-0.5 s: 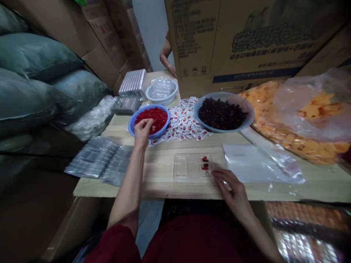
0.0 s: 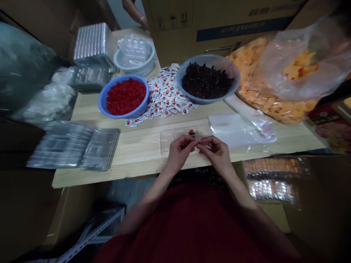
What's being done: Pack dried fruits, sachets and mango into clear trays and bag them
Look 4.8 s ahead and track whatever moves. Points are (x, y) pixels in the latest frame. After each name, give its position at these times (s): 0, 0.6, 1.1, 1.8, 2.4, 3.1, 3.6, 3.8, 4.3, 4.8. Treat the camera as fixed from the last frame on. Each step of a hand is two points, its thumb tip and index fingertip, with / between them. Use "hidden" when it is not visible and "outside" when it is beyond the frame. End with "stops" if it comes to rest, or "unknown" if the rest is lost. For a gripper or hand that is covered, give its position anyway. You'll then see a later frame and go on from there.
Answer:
small white sachet with red logo: hidden hidden hidden hidden hidden hidden (150, 128) (151, 130) (171, 138) (176, 135)
small white sachet with red logo: hidden hidden hidden hidden hidden hidden hidden (170, 101) (197, 138) (181, 146)
left hand: (197, 142)/(196, 143) (193, 146)/(196, 146) (126, 114)/(125, 111) (163, 101)/(164, 98) (146, 114)/(144, 107) (168, 102)/(167, 100) (148, 127)/(153, 128) (149, 131)/(153, 130) (168, 135)/(167, 134) (178, 141)/(179, 140)
right hand: (199, 146)/(200, 144) (198, 148)/(195, 150) (205, 146)/(201, 144) (208, 139)/(204, 138) (216, 141)/(212, 137) (196, 126)/(192, 125) (172, 100)/(169, 102) (172, 100)/(169, 103) (199, 138)/(200, 141) (184, 146)/(183, 147)

